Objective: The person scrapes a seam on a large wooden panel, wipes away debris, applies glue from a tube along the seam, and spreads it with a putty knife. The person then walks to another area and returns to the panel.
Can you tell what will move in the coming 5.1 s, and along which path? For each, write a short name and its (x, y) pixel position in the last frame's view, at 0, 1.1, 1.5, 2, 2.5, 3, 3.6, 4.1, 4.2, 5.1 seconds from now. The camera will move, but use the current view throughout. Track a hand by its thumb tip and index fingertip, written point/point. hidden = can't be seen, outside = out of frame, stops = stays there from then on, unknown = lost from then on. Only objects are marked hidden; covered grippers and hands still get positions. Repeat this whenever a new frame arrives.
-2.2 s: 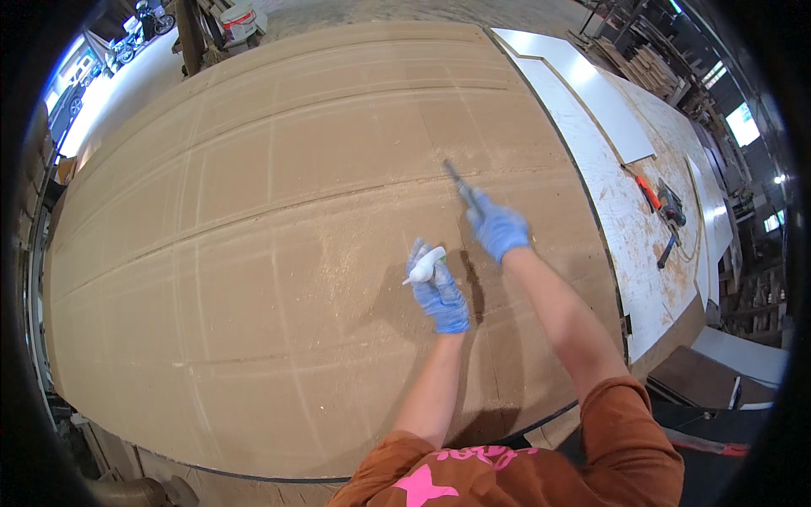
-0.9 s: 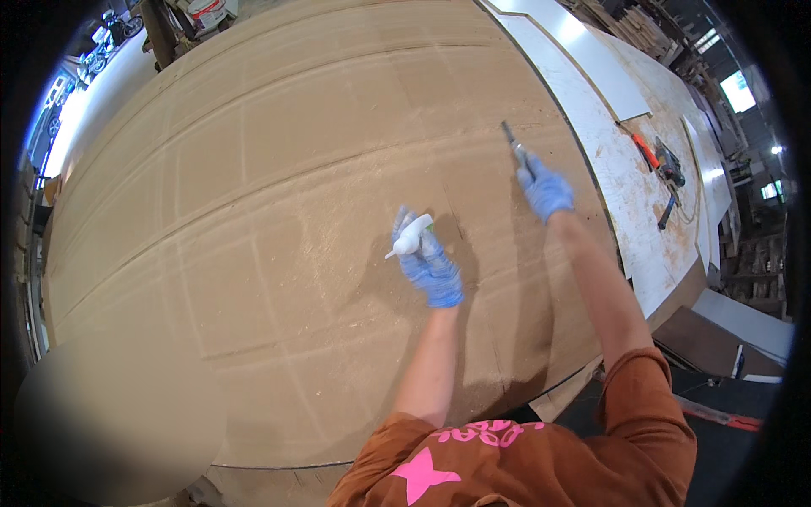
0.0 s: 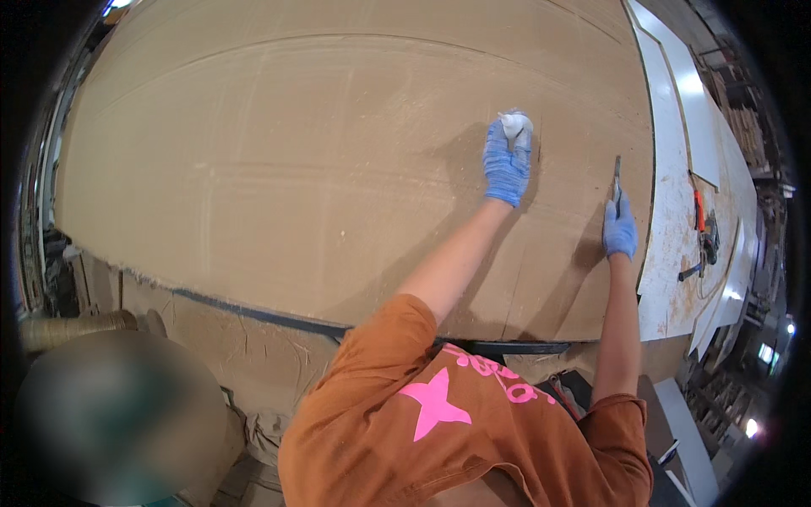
small white glue bottle: (513, 124) (305, 269) (280, 235) (280, 231) (278, 230) (276, 231) (275, 229) (465, 319) (503, 343) (537, 336)
metal-handled scraper knife: (617, 188) (520, 310) (504, 312) (530, 314) (559, 275) (546, 273) (557, 291) stops
left hand: (522, 135)/(514, 121) (316, 269)/(307, 259) (289, 236)/(283, 225) (290, 235)/(283, 224) (288, 234)/(279, 224) (287, 234)/(278, 225) (287, 233)/(280, 222) (467, 327)/(467, 315) (503, 348)/(506, 339) (537, 343)/(534, 334)
right hand: (608, 204)/(621, 191) (510, 326)/(528, 299) (490, 331)/(513, 307) (510, 329)/(538, 311) (511, 303)/(554, 273) (502, 305)/(538, 272) (553, 319)/(570, 312) (502, 381)/(510, 372) (499, 391)/(506, 382) (486, 384)/(488, 383)

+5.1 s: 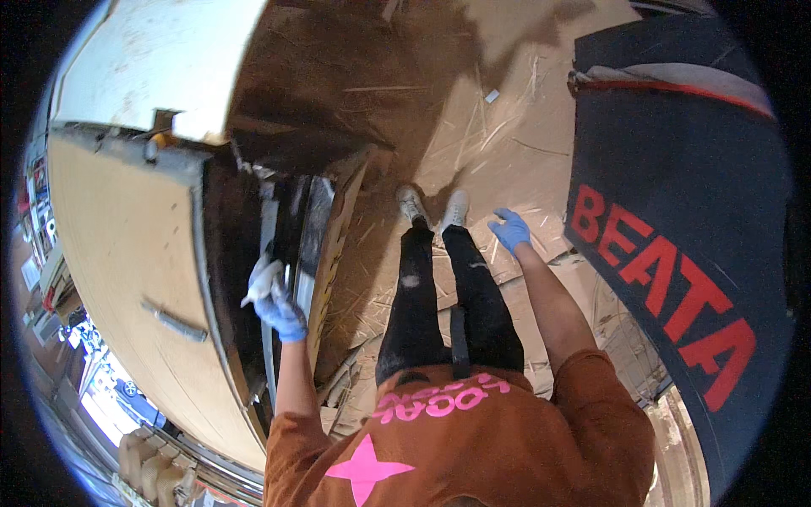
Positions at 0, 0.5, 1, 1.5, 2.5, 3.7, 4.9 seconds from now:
small white glue bottle: (261, 281) (262, 282) (262, 282) (263, 283) (248, 416) (131, 344) (182, 350)
handful of sawdust: hidden hidden (405, 167) (365, 191) (194, 320) (94, 250) (156, 268)
left hand: (273, 279)/(275, 266) (253, 299)/(244, 293) (259, 288)/(254, 285) (276, 273)/(279, 266) (248, 417)/(246, 411) (128, 342)/(126, 339) (177, 343)/(175, 344)
right hand: (487, 223)/(496, 211) (416, 174)/(418, 162) (401, 176)/(403, 165) (447, 186)/(448, 180) (165, 318)/(167, 311) (87, 256)/(91, 245) (131, 259)/(134, 248)

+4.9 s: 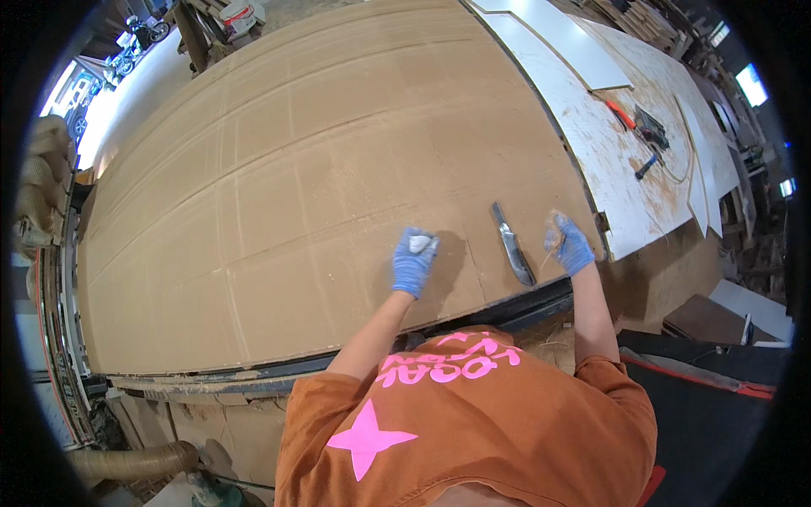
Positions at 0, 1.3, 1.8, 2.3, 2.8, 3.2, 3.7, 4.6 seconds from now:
small white glue bottle: (419, 243) (447, 220) (452, 251) (645, 261) (684, 224) (709, 201) (725, 201) (741, 191)
metal-handled scraper knife: (512, 246) (460, 217) (489, 257) (665, 274) (701, 236) (722, 213) (735, 210) (748, 197)
handful of sawdust: (554, 236) (587, 307) (614, 327) (663, 354) (690, 317) (718, 280) (736, 262) (745, 256)
left hand: (435, 239)/(428, 234) (458, 228)/(446, 219) (482, 251)/(470, 243) (653, 268)/(647, 260) (692, 232)/(687, 227) (714, 212)/(710, 208) (729, 208)/(726, 205) (744, 196)/(742, 195)
right hand: (558, 215)/(553, 211) (599, 290)/(594, 286) (626, 316)/(622, 311) (672, 347)/(671, 344) (697, 313)/(696, 309) (724, 279)/(722, 276) (741, 260)/(739, 259) (747, 255)/(746, 254)

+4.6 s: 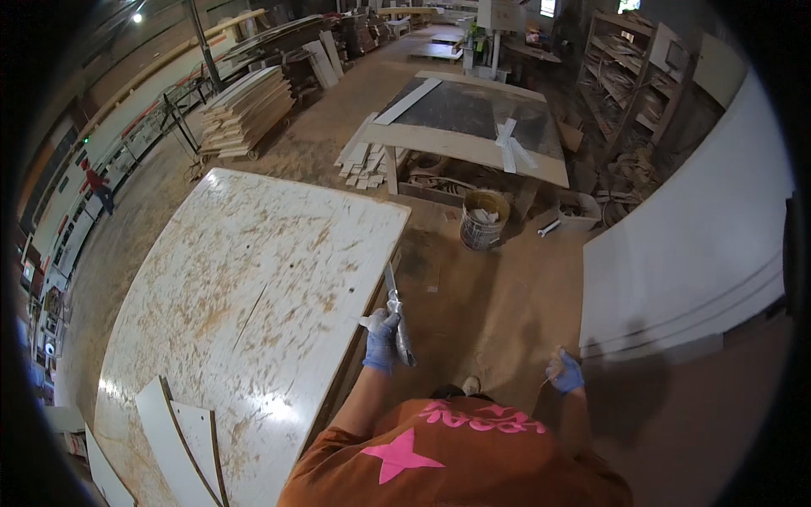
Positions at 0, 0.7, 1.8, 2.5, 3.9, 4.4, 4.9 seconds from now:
small white glue bottle: (370, 322) (379, 192) (279, 153) (227, 147) (123, 251) (89, 305) (78, 352)
metal-handled scraper knife: (397, 313) (393, 185) (282, 147) (229, 140) (121, 251) (89, 304) (77, 352)
handful of sawdust: (555, 365) (495, 197) (330, 128) (269, 125) (126, 239) (105, 282) (85, 344)
left hand: (396, 311)/(391, 313) (394, 183)/(390, 186) (286, 145)/(285, 148) (227, 138)/(228, 142) (119, 250)/(121, 255) (88, 303)/(89, 308) (76, 352)/(78, 356)
right hand: (562, 348)/(558, 349) (493, 183)/(490, 185) (327, 119)/(326, 121) (262, 121)/(261, 122) (118, 238)/(119, 242) (98, 282)/(99, 286) (78, 343)/(80, 347)

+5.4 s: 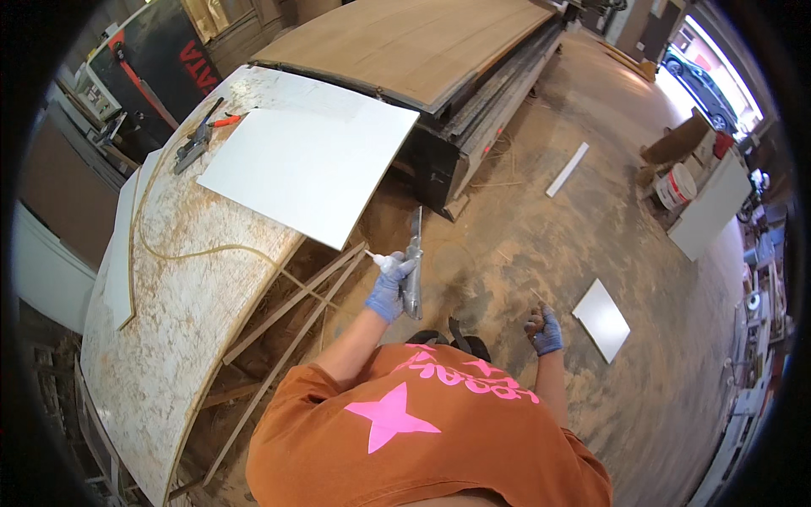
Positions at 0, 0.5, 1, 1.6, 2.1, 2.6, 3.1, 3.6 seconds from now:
small white glue bottle: (384, 262) (400, 177) (355, 131) (341, 131) (335, 132) (339, 127) stops
metal-handled scraper knife: (414, 262) (422, 170) (367, 121) (347, 123) (344, 127) (345, 119) stops
handful of sawdust: (535, 323) (541, 172) (465, 85) (400, 59) (420, 69) (415, 92) (418, 90) (428, 81)
left hand: (412, 261)/(407, 256) (418, 168)/(407, 170) (369, 120)/(360, 124) (349, 125)/(342, 125) (341, 126)/(333, 128) (338, 122)/(333, 121) stops
right hand: (543, 302)/(540, 304) (541, 152)/(535, 154) (458, 69)/(454, 72) (390, 51)/(393, 53) (412, 63)/(410, 67) (419, 82)/(411, 82) (438, 64)/(431, 62) (418, 101)/(411, 84)

